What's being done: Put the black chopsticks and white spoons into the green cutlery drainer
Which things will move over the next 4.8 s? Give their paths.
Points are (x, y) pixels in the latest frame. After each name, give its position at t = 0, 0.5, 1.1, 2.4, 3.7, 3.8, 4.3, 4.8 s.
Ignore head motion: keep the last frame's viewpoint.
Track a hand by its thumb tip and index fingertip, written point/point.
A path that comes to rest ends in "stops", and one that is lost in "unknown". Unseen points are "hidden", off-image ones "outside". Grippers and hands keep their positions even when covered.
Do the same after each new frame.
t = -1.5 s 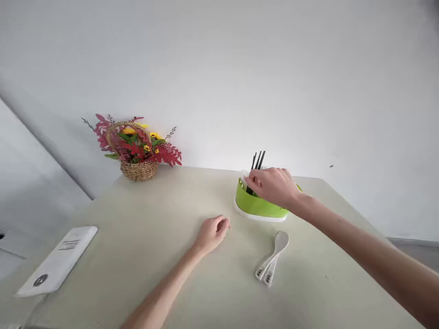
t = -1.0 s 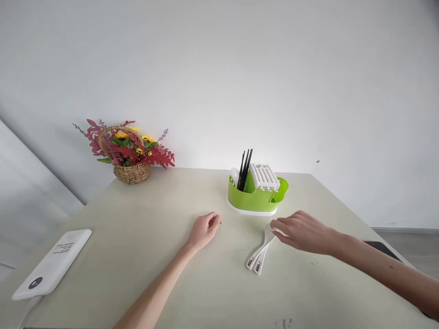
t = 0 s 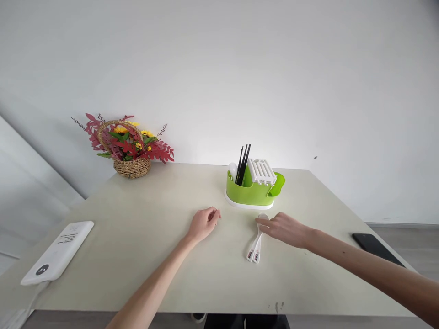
white spoon: (258, 236) (249, 232) (255, 233) (234, 194) (233, 172) stops
white spoon: (259, 247) (259, 247) (259, 247) (259, 247) (259, 247) (259, 247) (259, 247) (265, 226)
left hand: (220, 211)/(219, 222) (221, 212)/(219, 223) (220, 212)/(219, 223) (230, 195)/(230, 208) (234, 166)/(225, 175) (233, 165)/(225, 174) (204, 183)/(203, 193) (205, 188)/(204, 198)
right hand: (274, 225)/(269, 231) (268, 223)/(264, 231) (268, 220)/(267, 229) (232, 183)/(228, 192) (290, 231)/(288, 231) (290, 231)/(288, 230) (287, 218)/(284, 222) (266, 212)/(265, 219)

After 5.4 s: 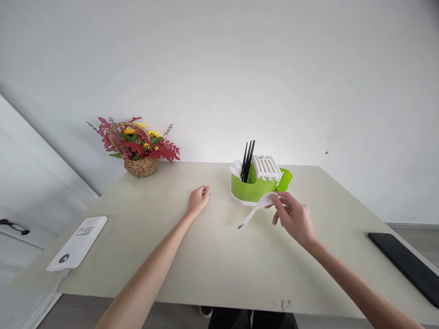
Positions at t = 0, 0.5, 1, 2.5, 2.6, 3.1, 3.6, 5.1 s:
green cutlery drainer: (259, 184) (259, 184) (259, 184) (290, 181) (294, 181) (301, 178) stops
white spoon: (259, 207) (255, 159) (247, 172) (290, 171) stops
left hand: (209, 187)/(209, 197) (208, 188)/(208, 198) (208, 189)/(208, 199) (208, 188)/(207, 198) (208, 188)/(207, 198) (207, 187)/(207, 197) (215, 199)/(211, 203) (215, 208)/(211, 208)
right hand: (272, 198)/(270, 200) (270, 155)/(268, 153) (252, 169)/(250, 172) (288, 178)/(297, 154) (293, 177)/(302, 154) (274, 207)/(271, 190) (247, 205)/(244, 195) (250, 204)/(246, 196)

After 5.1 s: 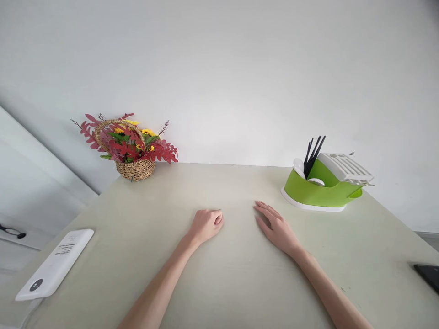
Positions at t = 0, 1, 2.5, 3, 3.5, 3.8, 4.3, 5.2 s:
green cutlery drainer: (322, 186) (322, 186) hidden (294, 185) (261, 187) (252, 188) (236, 195) (238, 201)
left hand: (217, 221)/(212, 222) (218, 220)/(213, 223) (217, 222)/(213, 224) (217, 222)/(213, 224) (218, 220)/(213, 223) (213, 209)/(207, 215) (201, 195)/(194, 207) (179, 190)/(177, 204)

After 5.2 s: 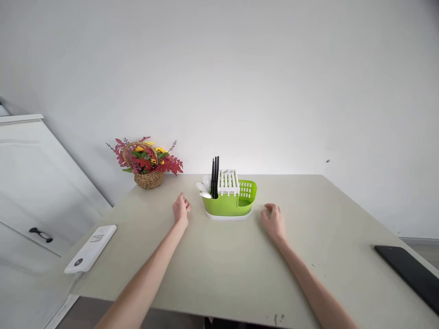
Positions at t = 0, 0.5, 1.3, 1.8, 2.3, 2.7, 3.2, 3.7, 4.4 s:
bunch of black chopsticks: (215, 177) (215, 177) (213, 171) (159, 197) (156, 221) (153, 241) (158, 239) (163, 218) (163, 218)
left hand: (185, 191)/(183, 203) (213, 152)/(207, 157) (212, 143)/(214, 151) (167, 169)/(164, 169) unknown

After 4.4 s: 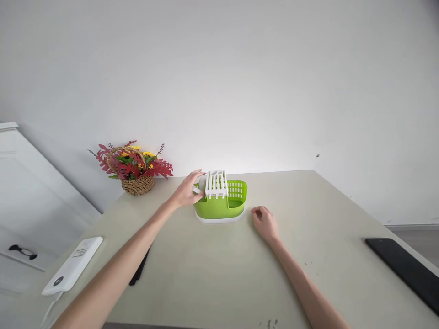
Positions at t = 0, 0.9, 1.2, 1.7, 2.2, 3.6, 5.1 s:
white spoon: (197, 188) (198, 190) (199, 189) (202, 186) hidden (166, 180) (165, 242)
white spoon: (198, 191) (199, 192) (199, 191) (202, 187) hidden (171, 183) (185, 236)
white spoon: (202, 183) (200, 187) (199, 187) (202, 184) hidden (175, 169) (160, 244)
left hand: (203, 192)/(207, 176) (202, 189)/(206, 187) (204, 189)/(205, 188) (206, 190)/(207, 185) (206, 187)/(205, 185) (164, 160)/(164, 167) (187, 217)/(181, 224)

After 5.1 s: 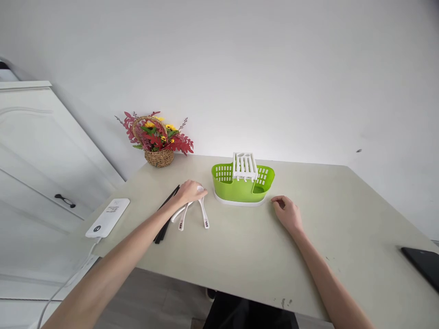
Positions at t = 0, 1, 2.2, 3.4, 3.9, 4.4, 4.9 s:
green cutlery drainer: (242, 183) (242, 183) (201, 169) (197, 167) stops
white spoon: (185, 210) (195, 218) stops
white spoon: (204, 207) (209, 219) stops
white spoon: (180, 211) hidden (189, 206) stops
left hand: (205, 191)/(198, 197) (245, 164)/(245, 158) (196, 160)/(199, 148) (224, 257)/(217, 270) (208, 254)/(207, 262) (170, 230)/(157, 219) (161, 224)/(151, 217)
right hand: (276, 202)/(272, 202) (276, 203)/(272, 202) (276, 204)/(272, 203) (264, 251)/(265, 228) (265, 256)/(267, 230) stops

